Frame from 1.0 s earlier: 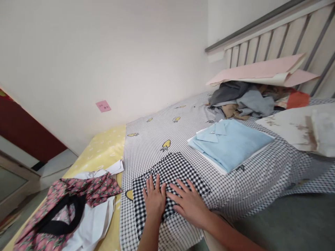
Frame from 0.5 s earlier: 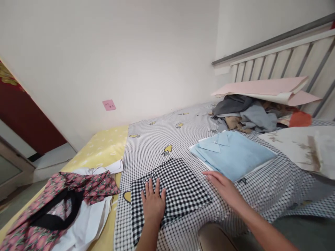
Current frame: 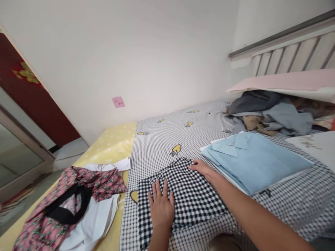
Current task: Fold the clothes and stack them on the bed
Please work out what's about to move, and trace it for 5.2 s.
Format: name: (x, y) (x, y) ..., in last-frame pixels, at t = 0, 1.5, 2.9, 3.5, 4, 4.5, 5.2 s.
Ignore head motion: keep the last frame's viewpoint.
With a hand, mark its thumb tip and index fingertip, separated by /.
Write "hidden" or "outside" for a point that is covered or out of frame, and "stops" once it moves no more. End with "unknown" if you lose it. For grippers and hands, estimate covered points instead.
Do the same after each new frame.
left hand: (169, 193)/(165, 181) (168, 194)/(165, 181) (171, 192)/(165, 180) (171, 193)/(166, 181) (171, 194)/(167, 182) (142, 217)/(145, 203) (162, 221)/(161, 209)
right hand: (190, 167)/(194, 167) (199, 175)/(191, 168) (191, 184)/(189, 173) (196, 190)/(190, 176) (173, 191)/(169, 182) (171, 191)/(170, 181) (172, 190)/(169, 179)

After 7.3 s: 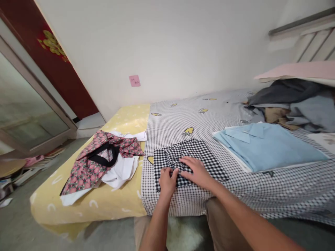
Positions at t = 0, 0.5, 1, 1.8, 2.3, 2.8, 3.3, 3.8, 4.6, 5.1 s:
left hand: (175, 169)/(174, 174) (173, 173)/(174, 174) (164, 167)/(167, 160) (181, 164)/(177, 155) (180, 166)/(177, 158) (146, 174)/(149, 171) (153, 178)/(155, 177) (152, 170)/(155, 163) (173, 163)/(173, 155) (174, 162)/(173, 154)
right hand: (181, 169)/(179, 159) (182, 170)/(180, 161) (189, 155)/(184, 151) (189, 159)/(187, 152) (189, 161)/(187, 152) (173, 178)/(170, 163) (177, 162)/(175, 156) (187, 157)/(181, 154) (184, 145)/(186, 140) (203, 167)/(200, 158)

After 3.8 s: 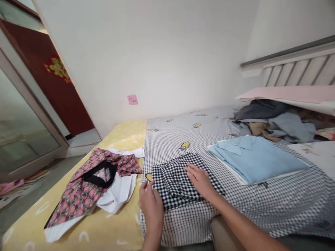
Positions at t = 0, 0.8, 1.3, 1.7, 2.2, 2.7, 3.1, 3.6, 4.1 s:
left hand: (153, 188)/(155, 181) (173, 180)/(172, 170) (174, 179)/(172, 170) (175, 180)/(173, 171) (171, 188)/(167, 178) (153, 211)/(154, 201) (152, 210)/(154, 210) (159, 200)/(157, 213) (159, 201)/(158, 214)
right hand: (186, 172)/(181, 169) (183, 160)/(184, 155) (203, 182)/(199, 173) (207, 185)/(203, 176) (207, 183)/(203, 175) (220, 190)/(214, 183) (235, 212)/(229, 206) (210, 226)/(204, 225) (207, 228)/(202, 228)

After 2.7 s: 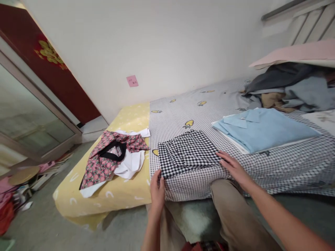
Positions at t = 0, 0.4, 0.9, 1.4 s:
left hand: (160, 178)/(161, 171) (159, 176)/(161, 177) (165, 169)/(164, 179) (165, 170)/(164, 179)
right hand: (220, 159)/(215, 154) (232, 175)/(227, 171) (209, 186)/(204, 185) (206, 187)/(202, 188)

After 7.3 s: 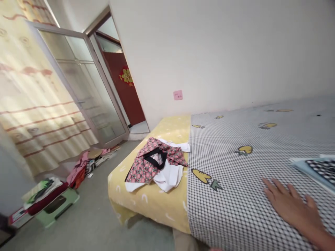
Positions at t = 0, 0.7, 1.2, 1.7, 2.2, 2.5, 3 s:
pink floral shirt with black collar: (151, 160) (151, 158) (180, 171) (200, 184) stops

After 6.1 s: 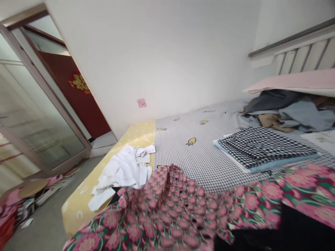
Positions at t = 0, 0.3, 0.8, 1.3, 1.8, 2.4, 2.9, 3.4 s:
pink floral shirt with black collar: (184, 172) (185, 169) (185, 166) (192, 171) (192, 171) (192, 171) (189, 174) (187, 162)

